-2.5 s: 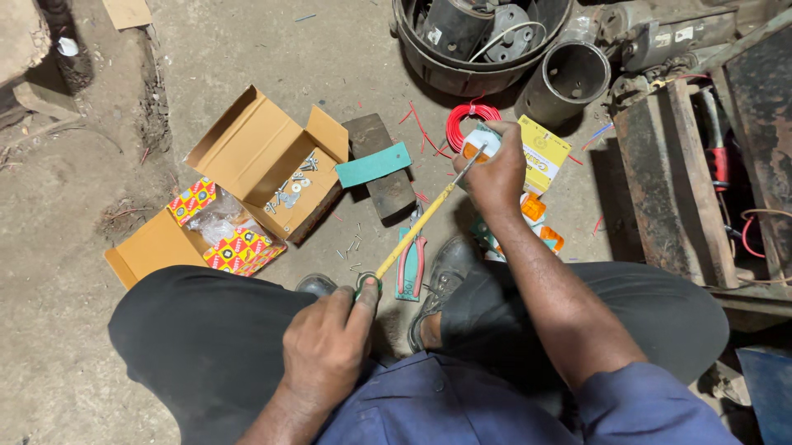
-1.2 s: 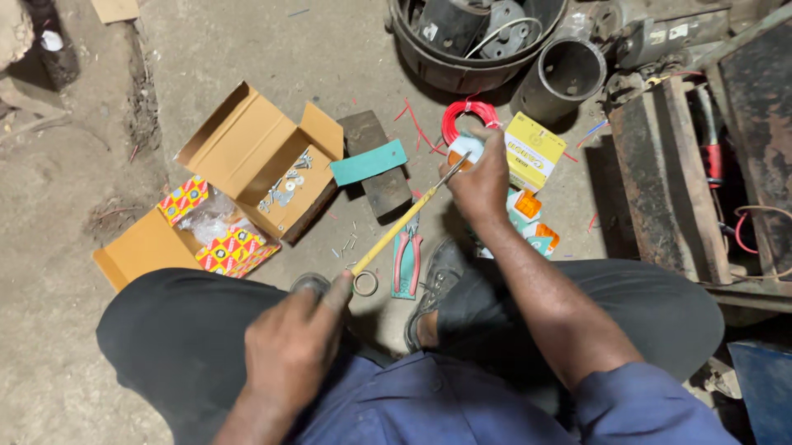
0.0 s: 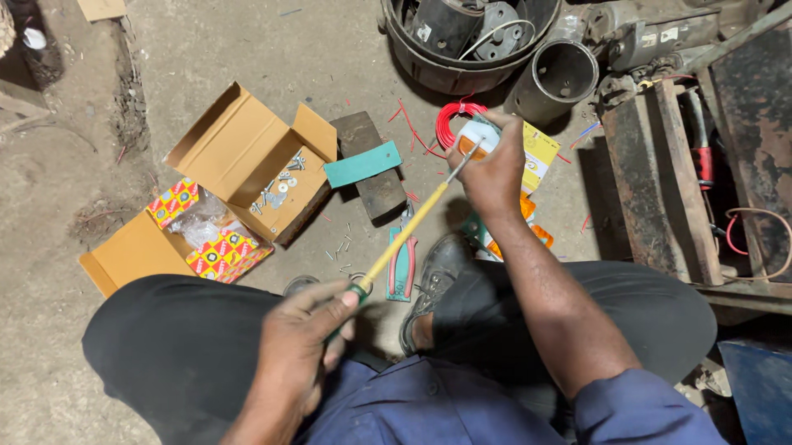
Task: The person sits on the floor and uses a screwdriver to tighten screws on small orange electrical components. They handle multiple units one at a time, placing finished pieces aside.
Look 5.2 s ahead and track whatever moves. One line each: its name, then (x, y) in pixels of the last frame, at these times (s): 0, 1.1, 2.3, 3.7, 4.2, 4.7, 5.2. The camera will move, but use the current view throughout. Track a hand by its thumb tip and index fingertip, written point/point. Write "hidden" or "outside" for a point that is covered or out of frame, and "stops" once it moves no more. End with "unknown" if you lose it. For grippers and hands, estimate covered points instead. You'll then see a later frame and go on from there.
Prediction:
green-handled screwdriver with yellow shaft: (392, 251) (390, 256) (383, 252) (399, 262) (388, 256) (388, 269) (373, 259)
orange and white lamp on teal strip: (478, 138) (476, 140) (468, 142) (469, 144) (468, 150) (456, 159) (447, 166)
left hand: (347, 293)/(348, 281) (351, 302)/(339, 290) (336, 307)/(330, 293) (364, 313)/(361, 294) (346, 300)/(343, 292) (357, 303)/(348, 293) (332, 312)/(322, 302)
right hand: (453, 149)/(488, 116) (450, 150)/(484, 119) (440, 157)/(476, 121) (445, 157)/(479, 124) (442, 162)/(479, 129) (435, 172)/(466, 137) (424, 181)/(455, 147)

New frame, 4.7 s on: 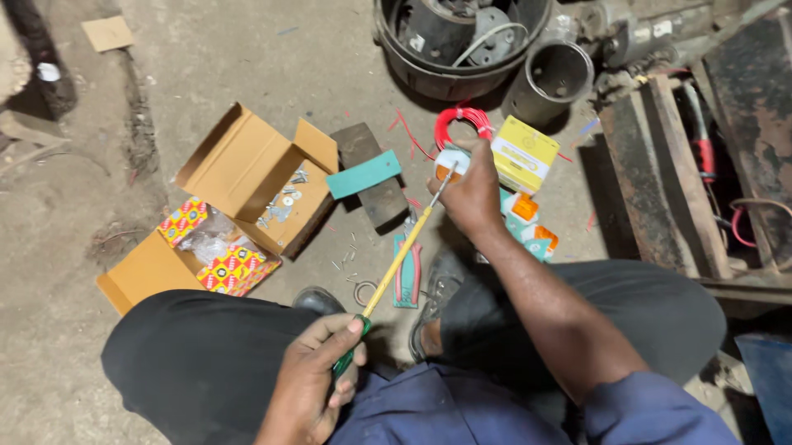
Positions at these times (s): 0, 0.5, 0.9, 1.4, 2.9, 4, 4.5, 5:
green-handled screwdriver with yellow shaft: (389, 277) (374, 267) (378, 265) (371, 270) (399, 267) (392, 272) (380, 267) (379, 268)
orange and white lamp on teal strip: (453, 164) (446, 172) (452, 167) (455, 167) (471, 161) (451, 169) (447, 174) (438, 183)
left hand: (359, 312)/(351, 302) (335, 321)/(325, 312) (337, 314)/(334, 311) (338, 316)/(328, 309) (357, 310)/(341, 295) (353, 310)/(353, 311) (358, 313)/(347, 314) (366, 328)/(359, 318)
right hand: (432, 178)/(462, 142) (423, 188)/(451, 153) (426, 183)/(459, 152) (430, 177)/(463, 143) (447, 168)/(480, 137) (437, 180)/(464, 147) (433, 180)/(460, 150) (426, 194)/(449, 160)

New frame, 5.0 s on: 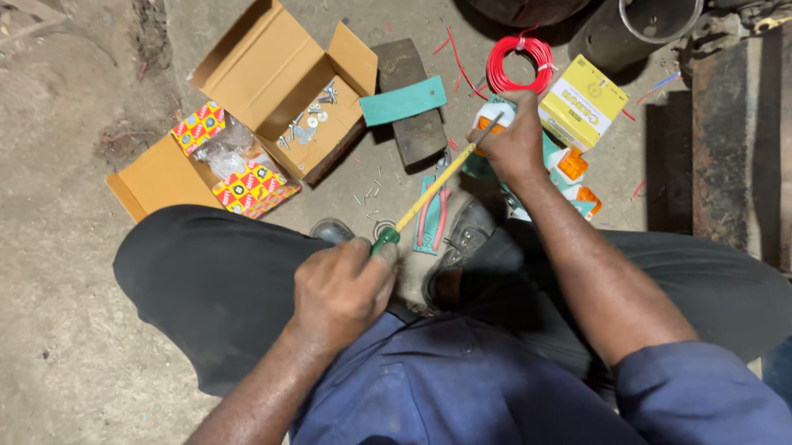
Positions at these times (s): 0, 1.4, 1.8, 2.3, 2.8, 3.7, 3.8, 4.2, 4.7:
green-handled screwdriver with yellow shaft: (418, 205) (411, 213) (346, 208) (317, 198) (332, 165) (372, 131) (364, 118) (350, 96) (372, 100)
orange and white lamp on teal strip: (495, 119) (480, 137) (467, 149) (486, 150) stops
teal rectangular strip with a hole: (402, 101) (402, 101) (402, 101) (402, 101) (403, 98) (411, 115) (407, 115) (403, 112) (409, 116)
left hand: (396, 266)/(391, 255) (386, 268)/(393, 246) (338, 231)/(332, 218) (320, 207)/(313, 201) (353, 169)/(351, 152) (380, 141)/(376, 130) (375, 128)/(367, 124) (383, 109)/(376, 105) (393, 114)/(390, 108)
right hand: (470, 132)/(503, 95) (461, 155)/(487, 123) (467, 167)/(469, 136) (482, 144)/(476, 114) (440, 76)/(441, 73) (416, 166)/(444, 134) (415, 164)/(438, 129) (421, 159)/(444, 131) (422, 209)/(451, 189)

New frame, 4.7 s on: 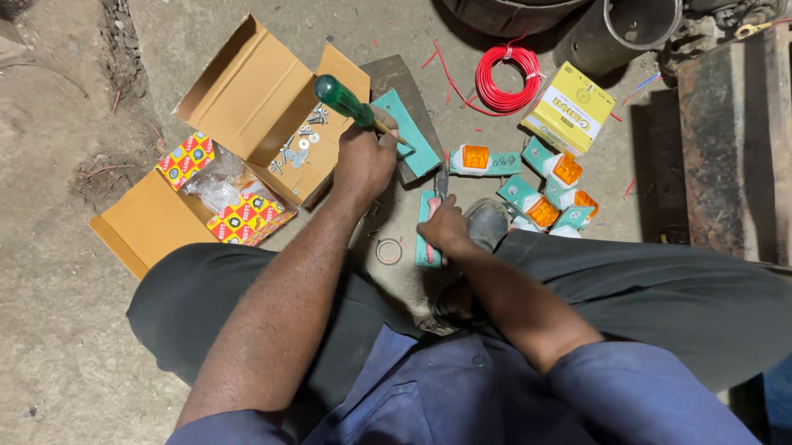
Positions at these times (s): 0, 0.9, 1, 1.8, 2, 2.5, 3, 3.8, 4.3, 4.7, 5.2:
green-handled screwdriver with yellow shaft: (369, 120) (376, 107) (377, 107) (429, 116) (424, 116) (419, 114) (459, 117) (457, 98) (468, 99) (470, 105) (463, 104)
pink-handled pliers: (441, 205) (495, 188) (495, 187) (600, 74) (553, 149) (555, 148) (666, 93) outside outside outside outside
left hand: (392, 133)/(387, 127) (407, 121)/(386, 124) (408, 122)/(387, 123) (436, 129)/(430, 106) (431, 131)/(424, 106) (430, 129)/(420, 109) (437, 143)/(459, 112) (436, 127)/(460, 96) (446, 130)/(472, 96) (452, 130)/(469, 104) (438, 132)/(465, 100)
right hand: (421, 222)/(448, 200) (479, 198)/(485, 178) (479, 197)/(486, 178) (570, 130)/(624, 28) (534, 180)/(522, 158) (531, 193)/(528, 151) (602, 127)/(663, 4) (646, 44)/outside (694, 52)/outside (727, 59)/outside (746, 67)/outside

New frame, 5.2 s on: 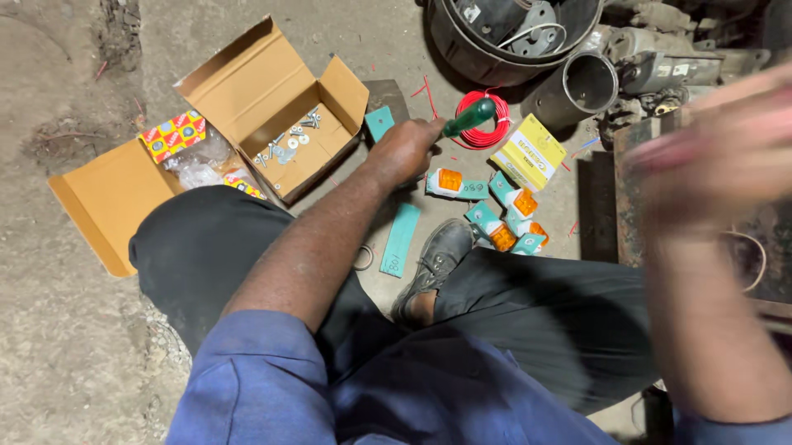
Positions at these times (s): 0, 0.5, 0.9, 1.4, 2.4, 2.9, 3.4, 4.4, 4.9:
green-handled screwdriver with yellow shaft: (444, 131) (436, 128) (435, 125) (440, 131) (400, 131) (391, 132) (401, 145) (433, 195) (330, 119)
teal rectangular strip with a hole: (392, 146) (392, 146) (392, 146) (392, 146) (395, 145) (402, 149) (410, 148) (404, 145) (402, 150)
pink-handled pliers: (681, 148) (512, 134) (514, 135) (543, 104) (448, 123) (424, 179) (413, 146) (404, 145) (399, 146)
left hand: (420, 150)/(446, 128) (419, 146)/(437, 126) (418, 146)/(442, 121) (419, 145)/(438, 127) (407, 145)/(402, 135) (403, 150)/(394, 145) (407, 148)/(401, 145) (421, 193)/(429, 184) (361, 132)/(361, 128)
right hand: (649, 122)/(708, 58) (533, 202)/(533, 132) (601, 129)/(623, 101) (568, 162)/(555, 94) (418, 128)/(424, 115) (430, 203)/(448, 193) (397, 167)/(428, 141) (392, 169)/(405, 131) (389, 178)/(408, 140)

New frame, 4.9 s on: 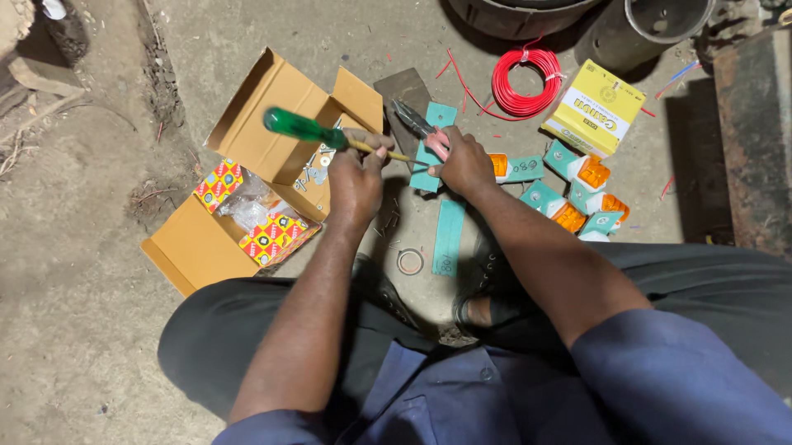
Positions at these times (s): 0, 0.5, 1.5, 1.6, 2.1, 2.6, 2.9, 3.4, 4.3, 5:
green-handled screwdriver with yellow shaft: (345, 141) (334, 148) (435, 139) (444, 138) (456, 129) (461, 127) (462, 128) (467, 128) (326, 121) (353, 168)
pink-handled pliers: (432, 138) (433, 138) (517, 67) (592, 48) outside outside outside (531, 123) (451, 134) (448, 133)
left hand: (380, 146)/(379, 142) (367, 153)/(370, 152) (423, 161)/(429, 131) (429, 161)/(435, 129) (445, 149)/(451, 124) (450, 145)/(454, 124) (455, 141)/(457, 121) (456, 141)/(457, 123) (352, 116)/(346, 115) (396, 163)/(382, 164)
right hand: (427, 176)/(441, 130) (428, 173)/(443, 127) (519, 114)/(528, 71) (581, 93)/(597, 65) (631, 108)/(665, 75) (615, 96)/(644, 55) (620, 111)/(630, 85) (577, 158)/(587, 95) (428, 169)/(463, 134) (426, 169)/(463, 137)

